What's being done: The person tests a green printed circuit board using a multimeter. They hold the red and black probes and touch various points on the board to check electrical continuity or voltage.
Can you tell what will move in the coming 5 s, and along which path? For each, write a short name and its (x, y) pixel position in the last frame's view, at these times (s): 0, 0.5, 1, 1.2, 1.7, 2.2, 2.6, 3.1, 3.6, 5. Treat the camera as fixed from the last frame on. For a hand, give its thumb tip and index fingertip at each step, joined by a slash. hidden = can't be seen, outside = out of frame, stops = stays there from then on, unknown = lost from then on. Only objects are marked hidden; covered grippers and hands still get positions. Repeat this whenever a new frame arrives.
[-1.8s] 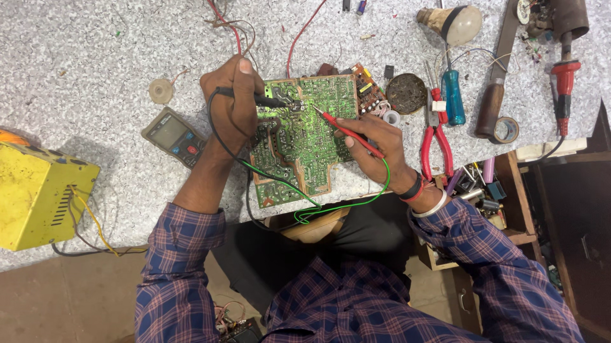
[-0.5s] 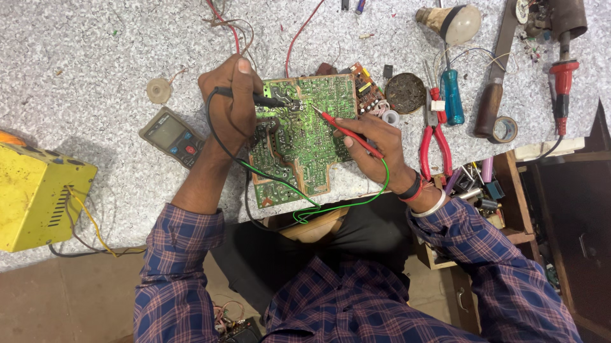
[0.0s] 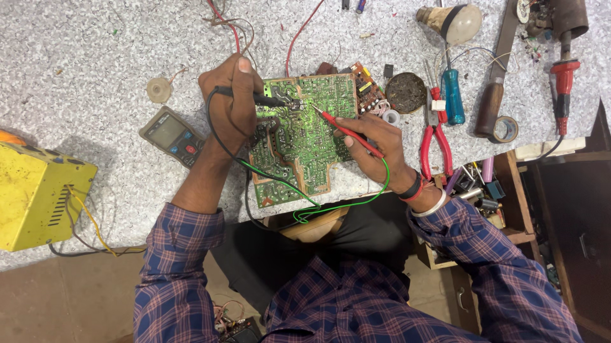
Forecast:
left hand: (242, 60)/(254, 90) (242, 57)/(255, 87) (242, 57)/(254, 87) (242, 58)/(254, 88) (242, 56)/(253, 86) (242, 54)/(254, 85) (240, 55)/(251, 86) (236, 53)/(249, 84) (238, 53)/(251, 84) (230, 51)/(244, 81)

